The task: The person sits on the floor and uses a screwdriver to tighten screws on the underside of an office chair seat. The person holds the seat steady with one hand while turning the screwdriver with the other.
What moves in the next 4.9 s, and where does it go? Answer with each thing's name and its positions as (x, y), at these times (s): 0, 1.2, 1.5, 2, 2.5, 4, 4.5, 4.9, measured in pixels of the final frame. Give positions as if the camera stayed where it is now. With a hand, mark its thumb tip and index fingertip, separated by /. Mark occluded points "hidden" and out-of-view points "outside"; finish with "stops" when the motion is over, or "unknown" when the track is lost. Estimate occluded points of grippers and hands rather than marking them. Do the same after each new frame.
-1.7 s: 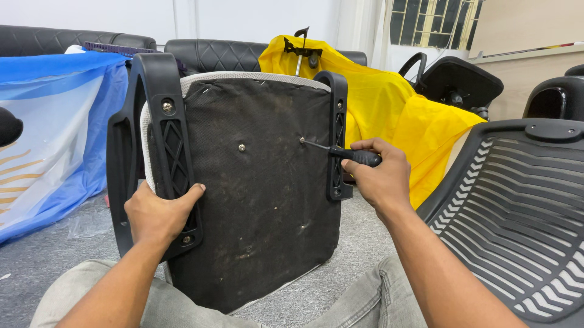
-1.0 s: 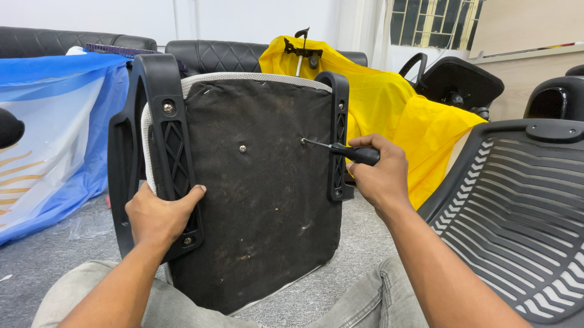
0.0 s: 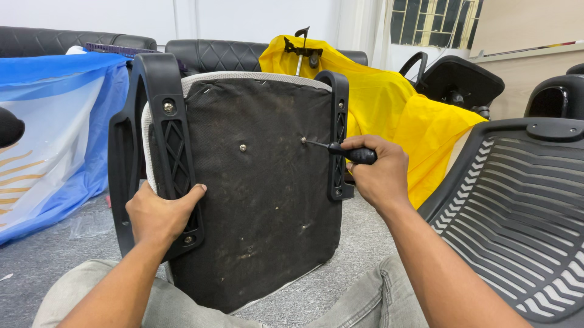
right hand: (346, 160)/(343, 140) (351, 158)/(360, 144) (349, 167)/(348, 141) (347, 159)/(359, 142) (350, 157)/(363, 145) (351, 155)/(363, 145) (349, 155)/(359, 143) (360, 162)/(348, 141)

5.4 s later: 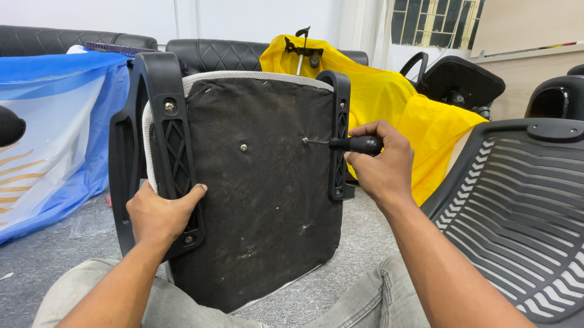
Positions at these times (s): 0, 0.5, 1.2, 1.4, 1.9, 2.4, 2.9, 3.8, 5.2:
right hand: (349, 154)/(356, 137) (343, 159)/(353, 142) (351, 154)/(356, 137) (343, 146)/(354, 141) (352, 148)/(365, 142) (348, 143)/(358, 139) (353, 167)/(346, 146) (354, 162)/(355, 144) (354, 167)/(351, 147)

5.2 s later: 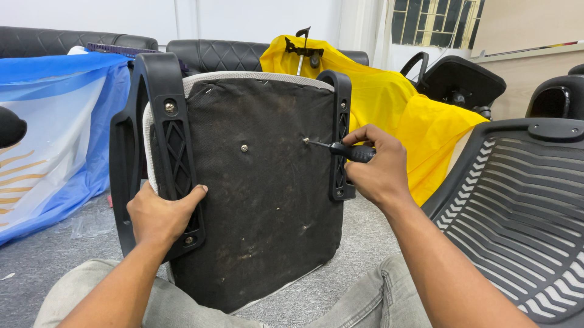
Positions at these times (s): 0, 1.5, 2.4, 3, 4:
right hand: (353, 166)/(350, 147) (362, 181)/(364, 161) (354, 178)/(360, 156) (352, 165)/(355, 156) (349, 153)/(357, 141)

